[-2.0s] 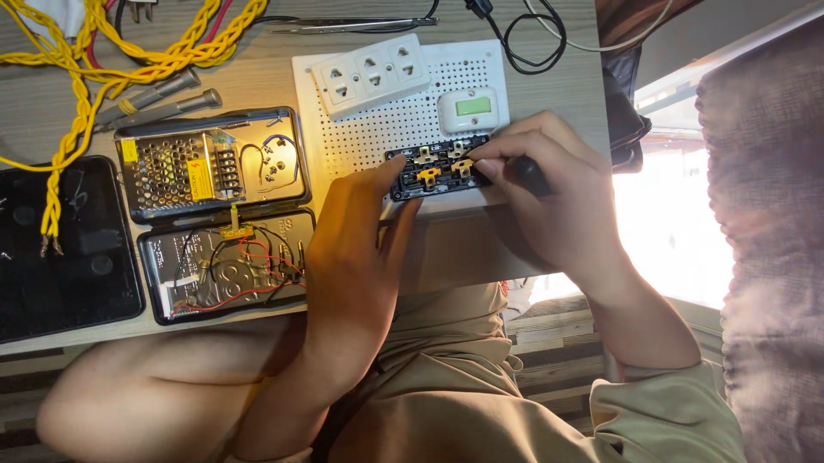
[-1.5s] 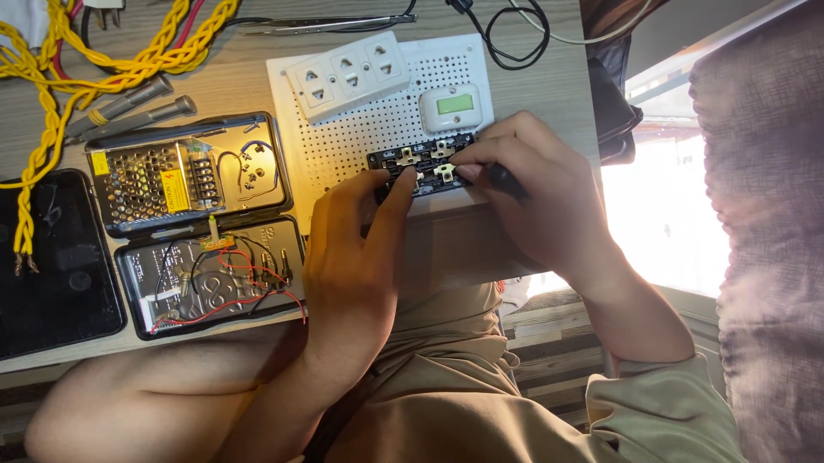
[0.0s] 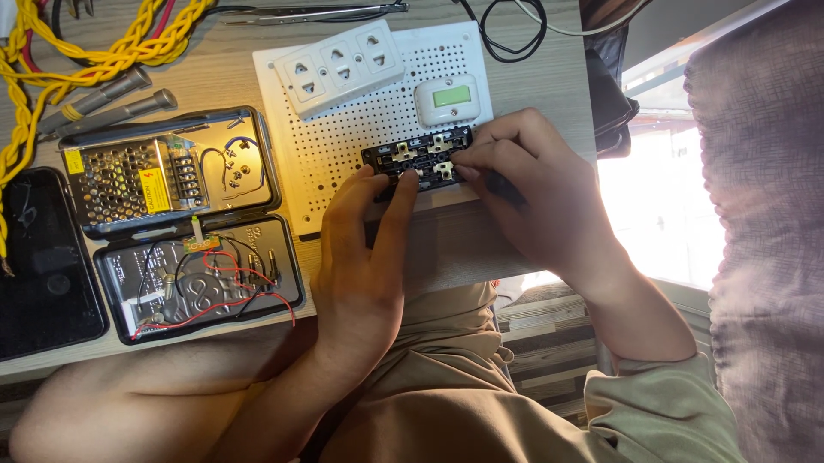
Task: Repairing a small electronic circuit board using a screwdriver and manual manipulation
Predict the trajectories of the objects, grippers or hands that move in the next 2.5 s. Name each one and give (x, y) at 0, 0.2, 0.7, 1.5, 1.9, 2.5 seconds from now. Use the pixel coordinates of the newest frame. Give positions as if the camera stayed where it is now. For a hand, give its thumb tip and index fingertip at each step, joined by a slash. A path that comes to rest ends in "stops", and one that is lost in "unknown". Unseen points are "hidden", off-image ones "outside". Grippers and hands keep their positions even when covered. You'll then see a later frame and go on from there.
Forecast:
black-handled screwdriver: (502, 186) (501, 191) (486, 209) (477, 233) (477, 240) hidden
left hand: (395, 217)/(408, 177) (397, 214)/(409, 176) (396, 216)/(408, 175) (409, 217)/(422, 173) (422, 219)/(429, 176) (442, 222)/(451, 172)
right hand: (469, 169)/(461, 159) (468, 170)/(456, 160) (469, 188)/(457, 163) (487, 212)/(451, 175) (481, 218)/(452, 180) (474, 210)/(449, 189)

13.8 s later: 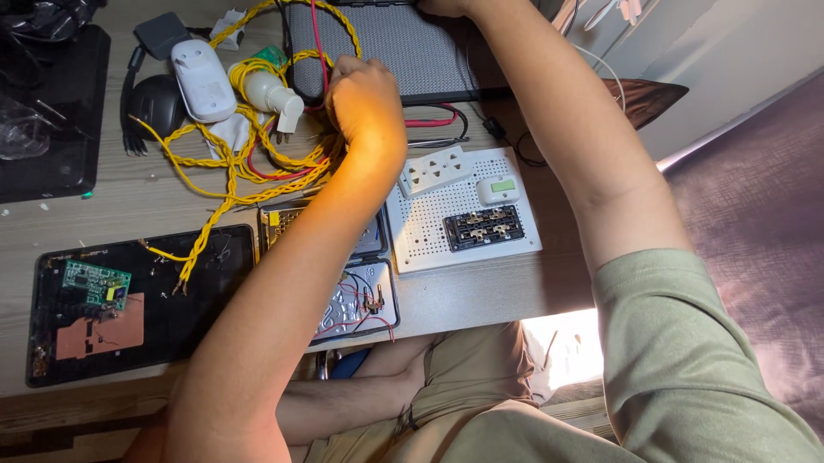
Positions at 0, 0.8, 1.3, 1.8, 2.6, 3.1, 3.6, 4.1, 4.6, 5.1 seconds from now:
black socket module with brass contacts: (483, 228) (483, 228) (483, 228) (501, 219) (505, 238) stops
black-handled screwdriver: hidden hidden (608, 163) (568, 208) (562, 199) (530, 206) (593, 183) (612, 242) (590, 224) (546, 226)

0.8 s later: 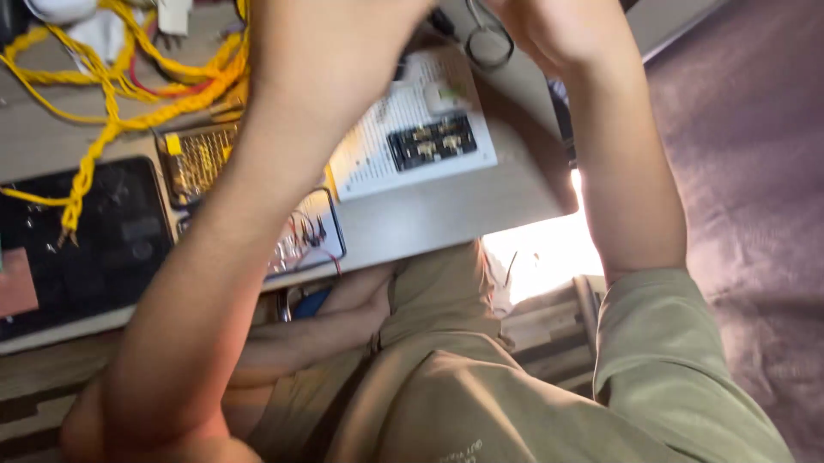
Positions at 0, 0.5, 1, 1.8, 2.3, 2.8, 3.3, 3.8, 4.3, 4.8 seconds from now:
black socket module with brass contacts: (433, 141) (433, 141) (448, 133) (449, 150) (449, 150) (449, 150) (449, 150) (449, 150) (449, 146) (444, 155)
black-handled screwdriver: hidden (557, 46) (515, 107) (510, 99) (478, 114) (542, 75) (560, 138) (537, 122) (493, 133) (487, 142)

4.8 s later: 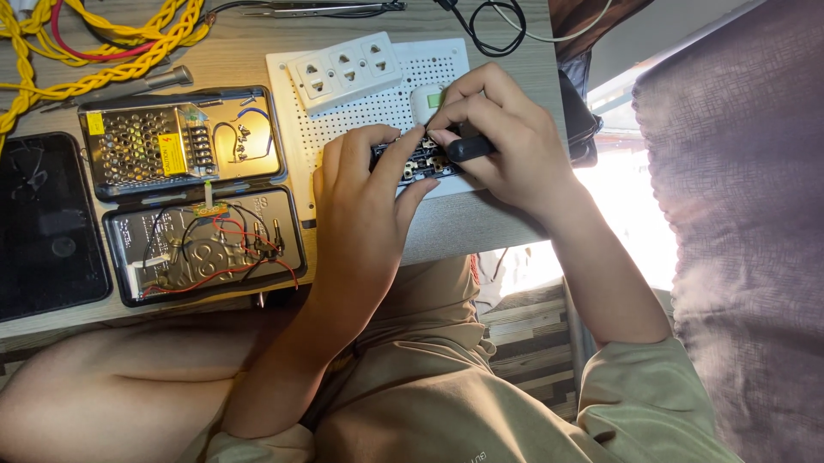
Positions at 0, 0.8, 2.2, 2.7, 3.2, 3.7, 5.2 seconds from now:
black-handled screwdriver: (469, 148) (471, 139) (464, 152) (463, 145) (465, 141) (465, 136) (520, 67)
right hand: (437, 128)/(437, 126) (439, 129)/(433, 125) (447, 130)/(439, 127) (446, 131)/(442, 128) (466, 137)/(438, 131) (464, 136)/(437, 125) (517, 79)/(568, 12)

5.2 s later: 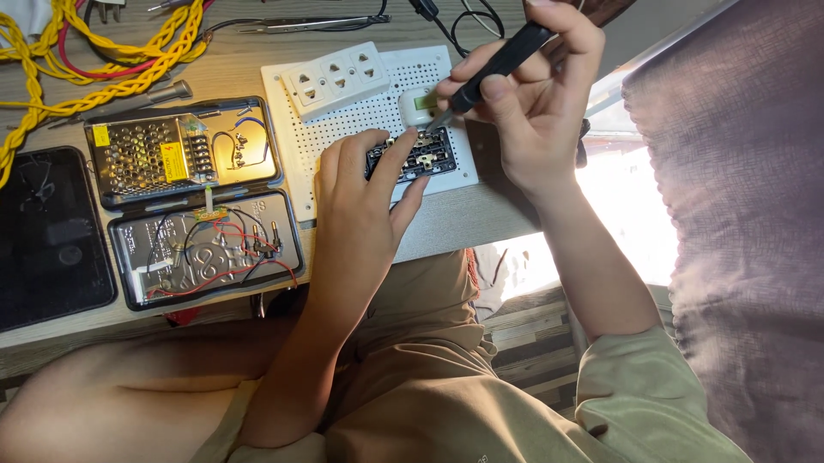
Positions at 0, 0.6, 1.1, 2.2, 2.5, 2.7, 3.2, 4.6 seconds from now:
black-handled screwdriver: (496, 69) (487, 73) (474, 85) (471, 104) (457, 95) (459, 89) (465, 89) (450, 93)
right hand: (493, 80)/(535, 17) (486, 84)/(522, 28) (461, 101)/(507, 52) (441, 121)/(500, 75) (455, 118)/(475, 67) (431, 108)/(481, 49) (445, 94)/(482, 43) (449, 104)/(466, 56)

